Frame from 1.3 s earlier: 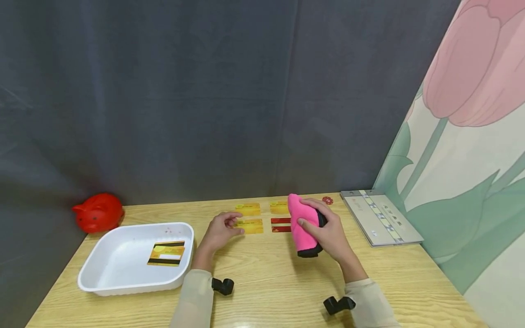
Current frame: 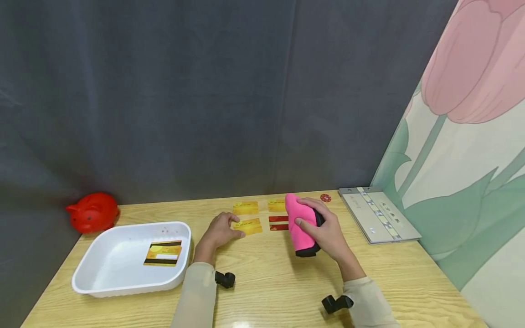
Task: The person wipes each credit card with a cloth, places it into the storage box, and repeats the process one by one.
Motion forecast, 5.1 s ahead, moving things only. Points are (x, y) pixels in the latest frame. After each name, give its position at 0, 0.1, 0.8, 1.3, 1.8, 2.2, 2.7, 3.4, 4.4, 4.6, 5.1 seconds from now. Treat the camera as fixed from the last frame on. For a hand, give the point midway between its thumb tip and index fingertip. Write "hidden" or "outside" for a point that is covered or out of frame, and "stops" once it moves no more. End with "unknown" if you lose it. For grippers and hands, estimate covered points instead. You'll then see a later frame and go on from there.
pink and black cloth: (302, 225) (303, 225) (303, 225) (302, 225) (292, 227) (290, 229) (283, 235) (278, 238) (272, 243) (278, 238) (290, 231)
yellow credit card: (247, 227) (247, 227) (244, 222) (252, 209) (254, 212) (251, 217) (254, 220) (253, 219) (250, 224) (254, 222) (254, 217)
left hand: (248, 227) (248, 227) (243, 220) (247, 208) (247, 213) (246, 216) (251, 219) (252, 219) (257, 221) (257, 221) (251, 219)
right hand: (303, 211) (304, 210) (304, 210) (304, 210) (292, 214) (290, 216) (282, 222) (277, 226) (270, 229) (277, 224) (289, 218)

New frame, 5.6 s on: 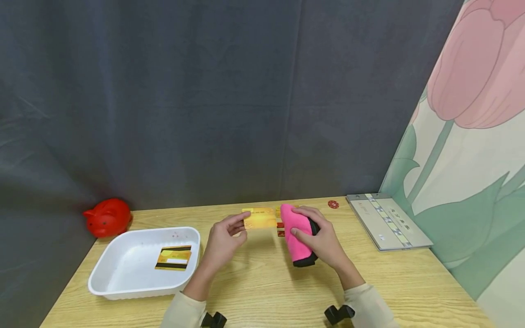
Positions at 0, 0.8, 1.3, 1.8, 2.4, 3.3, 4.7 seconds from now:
pink and black cloth: (299, 235) (299, 234) (300, 234) (300, 234) (299, 235) (288, 242) (279, 250)
yellow credit card: (260, 218) (257, 219) (255, 219) (257, 218) (259, 221) (260, 225) (258, 233)
left hand: (254, 222) (251, 221) (248, 215) (251, 219) (253, 221) (258, 224) (265, 227)
right hand: (298, 220) (299, 220) (299, 220) (299, 220) (298, 221) (287, 229) (278, 236)

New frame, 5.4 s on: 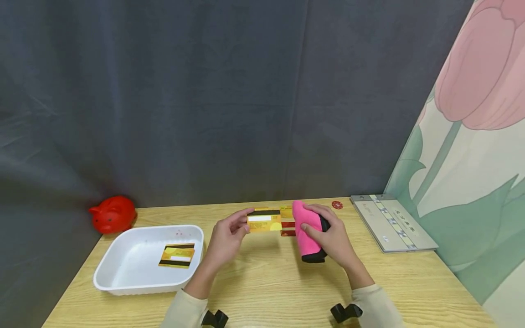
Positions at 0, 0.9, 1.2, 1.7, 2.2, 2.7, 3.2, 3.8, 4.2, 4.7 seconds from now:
pink and black cloth: (308, 231) (312, 230) (312, 230) (311, 231) (310, 232) (309, 233) (309, 233) (310, 232) (313, 231) (324, 225)
yellow credit card: (264, 220) (235, 221) (216, 225) (179, 239) (176, 247) (179, 244) (177, 244) (180, 254) stops
left hand: (258, 218) (227, 214) (207, 220) (170, 232) (170, 240) (172, 236) (171, 237) (171, 239) (189, 224) (250, 203)
right hand: (308, 216) (313, 215) (313, 214) (312, 215) (310, 216) (309, 217) (309, 217) (310, 217) (314, 215) (327, 209)

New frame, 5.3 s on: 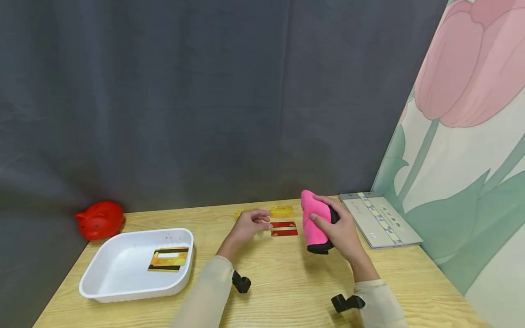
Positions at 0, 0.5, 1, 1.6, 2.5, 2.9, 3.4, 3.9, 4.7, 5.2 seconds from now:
pink and black cloth: (315, 222) (316, 222) (316, 223) (317, 222) (314, 223) (309, 225) (293, 234) (283, 240) (270, 251) (274, 240)
red credit card: (284, 229) (284, 229) (284, 228) (282, 228) (278, 221) (265, 224) (256, 225) (255, 225) (260, 219) (249, 223)
left hand: (277, 220) (283, 229) (280, 230) (280, 230) (273, 221) (261, 224) (253, 228) (254, 226) (258, 227) (252, 222)
right hand: (318, 206) (319, 206) (318, 207) (319, 207) (317, 208) (311, 209) (293, 219) (281, 227) (266, 239) (271, 227)

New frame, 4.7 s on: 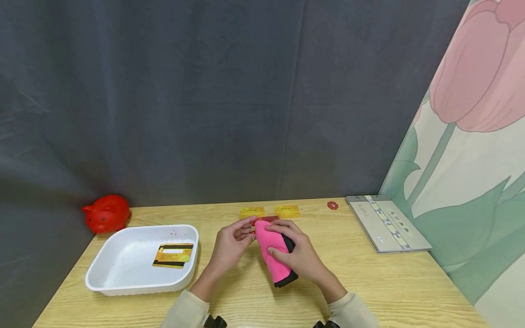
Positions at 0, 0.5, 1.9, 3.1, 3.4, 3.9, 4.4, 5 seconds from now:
pink and black cloth: (275, 252) (279, 241) (296, 229) (295, 230) (294, 231) (289, 234) (283, 240) (282, 243)
red credit card: (267, 220) (256, 224) (249, 215) (252, 215) (254, 218) (259, 222) stops
left hand: (264, 227) (257, 222) (242, 216) (246, 217) (249, 220) (254, 223) (258, 224) (258, 224)
right hand: (272, 240) (276, 227) (297, 213) (296, 215) (295, 216) (289, 221) (280, 228) (279, 231)

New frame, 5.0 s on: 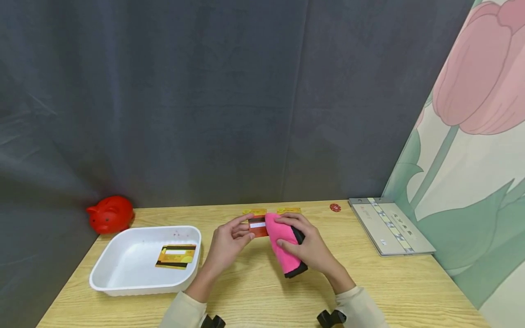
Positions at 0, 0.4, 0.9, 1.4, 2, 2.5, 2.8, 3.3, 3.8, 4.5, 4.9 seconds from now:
pink and black cloth: (285, 244) (281, 249) (278, 252) (291, 239) (305, 232) stops
red credit card: (260, 226) (258, 228) (256, 228) (266, 228) (245, 213) (200, 221) (179, 229) (171, 238) (177, 244) stops
left hand: (260, 226) (262, 227) (265, 228) (263, 227) (238, 212) (191, 218) (169, 223) (161, 231) (171, 240) stops
right hand: (281, 232) (277, 236) (274, 239) (289, 227) (304, 217) stops

